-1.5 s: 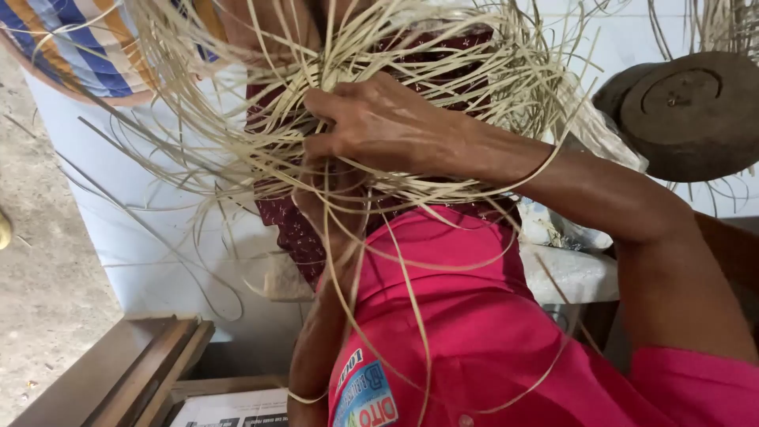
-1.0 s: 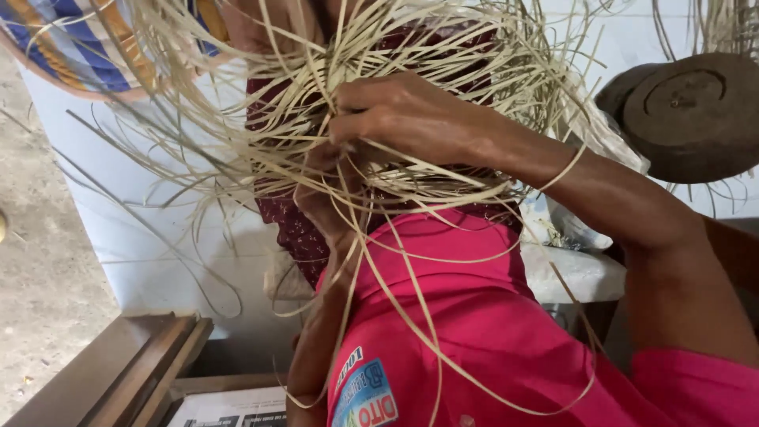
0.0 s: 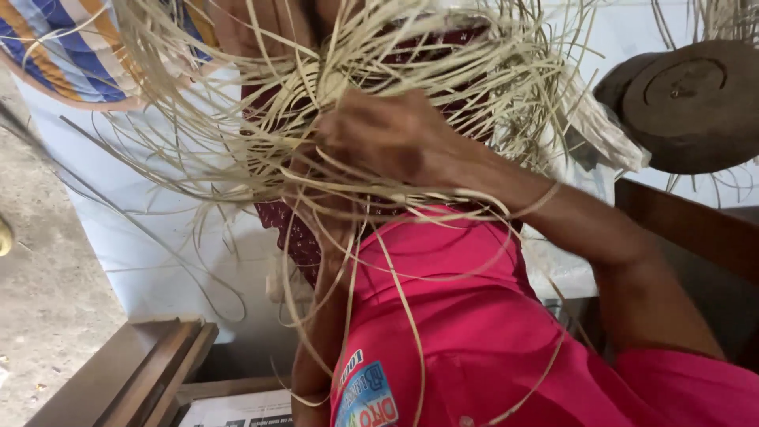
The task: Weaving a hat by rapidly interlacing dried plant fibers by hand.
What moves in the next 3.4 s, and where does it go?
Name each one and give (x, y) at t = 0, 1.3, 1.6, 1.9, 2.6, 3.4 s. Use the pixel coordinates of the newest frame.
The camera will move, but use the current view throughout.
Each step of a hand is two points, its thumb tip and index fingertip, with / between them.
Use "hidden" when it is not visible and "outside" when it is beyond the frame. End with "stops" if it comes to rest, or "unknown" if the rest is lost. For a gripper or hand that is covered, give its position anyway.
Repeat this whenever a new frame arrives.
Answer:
partly woven straw hat with loose fibers: (336, 95) (349, 99) (350, 99) (348, 100) (347, 107) (343, 117)
left hand: (335, 142)/(336, 147) (337, 143)/(348, 143) (357, 142)/(350, 148) (356, 217)/(322, 139) (296, 127)/(286, 124) (101, 112)/(122, 126)
right hand: (332, 138)/(337, 132) (367, 117)/(364, 117) (378, 122)/(379, 137) (385, 154)/(362, 148) (373, 197)/(312, 153) (542, 147)/(534, 157)

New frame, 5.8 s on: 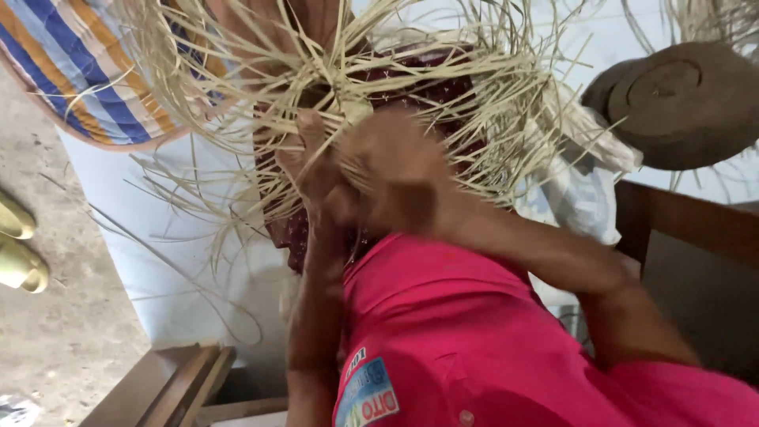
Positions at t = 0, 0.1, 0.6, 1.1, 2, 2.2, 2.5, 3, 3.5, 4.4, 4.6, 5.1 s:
partly woven straw hat with loose fibers: (346, 109) (351, 112) (351, 119) (348, 117) (341, 124) (338, 122) (321, 128) (322, 125) stops
left hand: (311, 120)/(325, 141) (304, 100)/(325, 108) (325, 199)/(317, 190) (331, 132)/(331, 133) (322, 150)/(325, 163) (320, 154)/(321, 176) (336, 158)/(336, 175) (326, 158)/(339, 168) (318, 157)/(319, 153) (330, 169)/(326, 180) (334, 166)/(333, 168) (329, 161)/(321, 159)
right hand: (321, 139)/(358, 161) (354, 175)/(381, 121) (354, 157)/(381, 128) (354, 161)/(376, 140) (379, 188)/(384, 192) (392, 118)/(366, 118) (347, 153)/(329, 151) (336, 151)/(331, 154) (352, 157)/(353, 159) (340, 144)/(331, 151) (340, 145)/(329, 157) (328, 139)/(328, 153)

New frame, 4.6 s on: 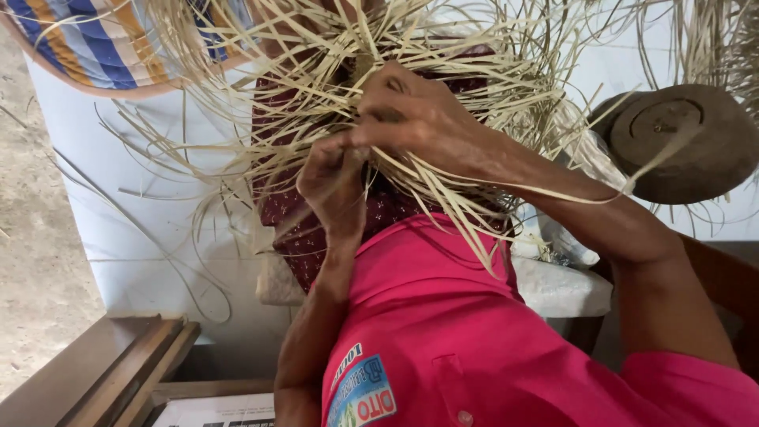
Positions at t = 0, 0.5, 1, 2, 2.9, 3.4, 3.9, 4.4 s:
left hand: (360, 145)/(359, 147) (355, 140)/(347, 136) (355, 139)/(355, 135) (372, 141)/(365, 135) (368, 137)/(374, 144) (369, 140)/(365, 145) (366, 137)/(362, 139) (361, 135)/(357, 139)
right hand: (369, 125)/(356, 135) (359, 116)/(358, 130) (376, 131)/(367, 140) (360, 121)/(352, 123) (380, 140)/(369, 133) (370, 147)/(363, 117) (368, 136)/(359, 129) (354, 126)/(357, 111)

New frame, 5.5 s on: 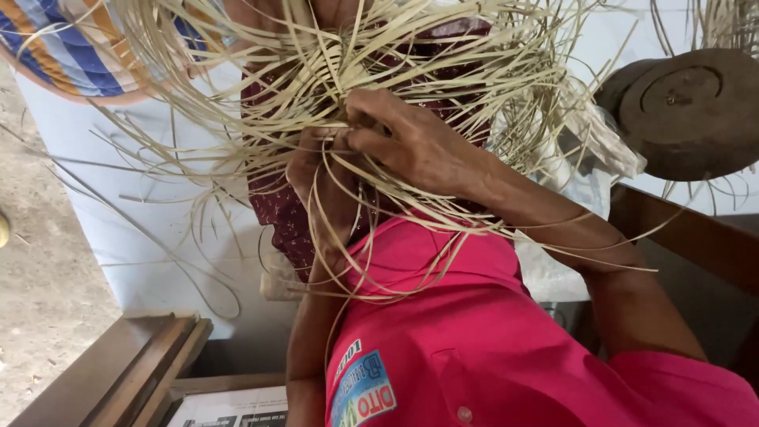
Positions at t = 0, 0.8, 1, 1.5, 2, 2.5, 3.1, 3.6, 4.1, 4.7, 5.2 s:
partly woven straw hat with loose fibers: (344, 93) (344, 91) (346, 94) (344, 91) (342, 93) (357, 101) (359, 102) (360, 100) (354, 104) (350, 106) (365, 119)
left hand: (345, 131)/(344, 141) (345, 133)/(343, 145) (337, 131)/(335, 142) (345, 122)/(343, 134) (350, 121)/(349, 133) (348, 124)/(348, 137) (349, 126)/(349, 141) (351, 119)/(352, 134) (343, 114)/(345, 131) (333, 148)/(316, 130) (18, 177)/(34, 160)
right hand: (357, 139)/(341, 111) (347, 131)/(349, 133) (366, 147)/(359, 153) (332, 106)/(336, 112) (340, 104)/(331, 107) (382, 81)/(388, 97) (372, 108)/(380, 96) (378, 123)/(380, 118) (380, 150)/(375, 110) (368, 219)/(371, 214) (468, 203)/(437, 221)

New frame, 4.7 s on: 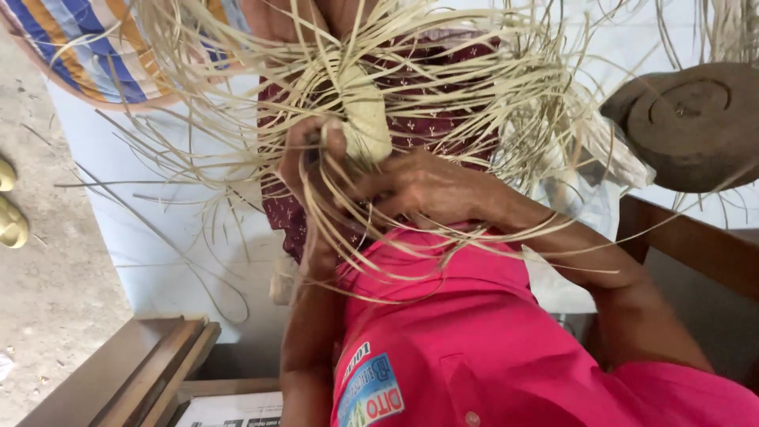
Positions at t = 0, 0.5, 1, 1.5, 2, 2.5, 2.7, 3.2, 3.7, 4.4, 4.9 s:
partly woven straw hat with loose fibers: (362, 109) (375, 123) (374, 107) (376, 105) (360, 103) (369, 108) (360, 97) (366, 101) stops
left hand: (344, 149)/(328, 131) (44, 169)/(59, 154) (353, 105)/(342, 135) (367, 108)/(354, 145) (368, 114)/(359, 108) (344, 96)/(346, 132) (326, 94)/(334, 129) (350, 176)/(348, 190) (337, 125)/(328, 137) (342, 132)/(347, 143) (339, 133)/(342, 139)
right hand: (376, 219)/(379, 216) (474, 207)/(443, 224) (499, 227)/(472, 229) (458, 169)/(440, 151) (381, 110)/(365, 100) (263, 354)/(219, 361) (348, 212)/(339, 157) (360, 153)/(394, 112) (363, 152)/(399, 104) (374, 161)/(400, 127) (417, 166)/(401, 168)

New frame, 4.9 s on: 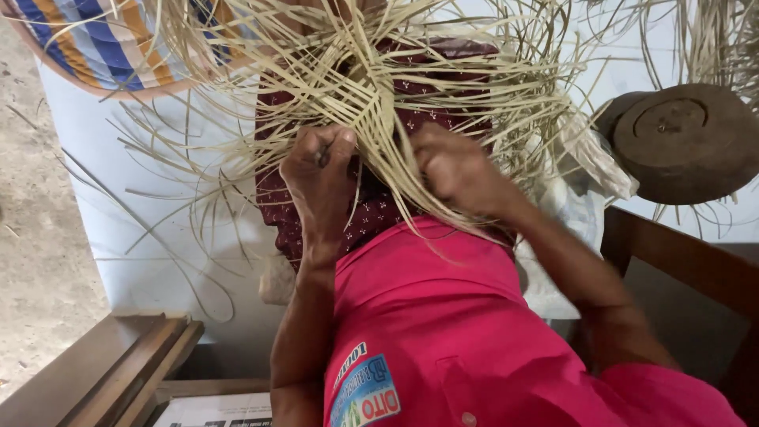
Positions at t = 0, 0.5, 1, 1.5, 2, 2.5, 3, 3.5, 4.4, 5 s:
partly woven straw hat with loose fibers: (370, 104) (356, 100) (358, 100) (354, 100) (352, 98) (348, 96) (353, 94) stops
left hand: (343, 132)/(346, 138) (363, 138)/(352, 163) (347, 137)/(351, 141) (351, 134)/(343, 126) (350, 138)/(349, 143) (351, 139)/(342, 130) (351, 130)/(351, 136) (350, 135)/(353, 131) (375, 140)/(361, 134) (363, 131)/(361, 132)
right hand: (422, 166)/(404, 169) (368, 131)/(360, 125) (374, 138)/(370, 140) (376, 141)/(369, 143) (358, 129)/(347, 136) (343, 113)/(346, 125) (362, 134)/(349, 110) (367, 141)/(356, 120) (350, 129)/(360, 120) (357, 122)/(355, 127)

